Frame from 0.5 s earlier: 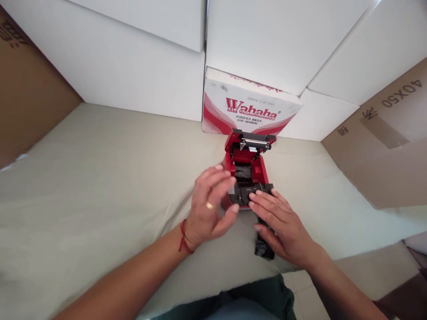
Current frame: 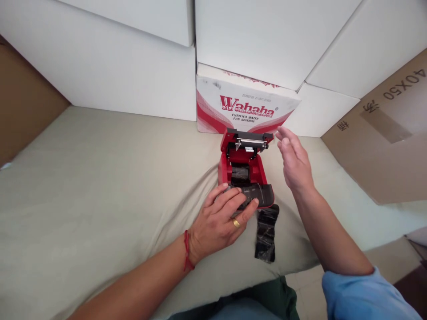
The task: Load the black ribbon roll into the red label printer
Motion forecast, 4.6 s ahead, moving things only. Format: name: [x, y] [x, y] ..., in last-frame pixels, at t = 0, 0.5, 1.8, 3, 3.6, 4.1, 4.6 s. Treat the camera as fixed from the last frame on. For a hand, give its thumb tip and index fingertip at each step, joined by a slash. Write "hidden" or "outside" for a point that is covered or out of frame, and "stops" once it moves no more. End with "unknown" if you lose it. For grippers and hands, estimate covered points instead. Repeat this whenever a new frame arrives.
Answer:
black ribbon roll: [240, 174] [245, 183] hidden [241, 172] [243, 172] [246, 165] [302, 188]
left hand: [242, 211]/[256, 203] [243, 211]/[258, 206] [223, 189]/[212, 151] [227, 190]/[224, 156] stops
right hand: [281, 139]/[275, 128] [279, 165]/[260, 159] [260, 230]/[248, 205] [247, 170]/[240, 167] [246, 171]/[244, 166] [247, 170]/[241, 164] [298, 174]/[296, 177]

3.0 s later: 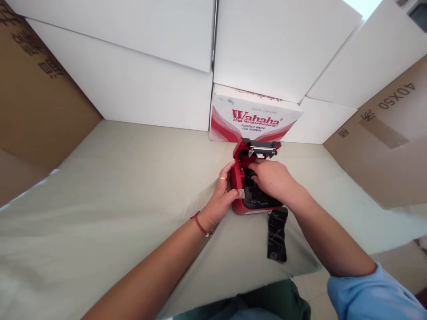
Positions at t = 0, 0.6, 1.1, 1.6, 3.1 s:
black ribbon roll: [252, 176] [253, 176] [256, 170] [309, 190] [300, 221]
crinkled black ribbon roll: [277, 235] [277, 235] [277, 235] [277, 235] [259, 186]
right hand: [257, 174]/[250, 172] [256, 176]/[253, 170] [257, 174]/[251, 169] [305, 178]/[302, 180] [256, 174]/[253, 168]

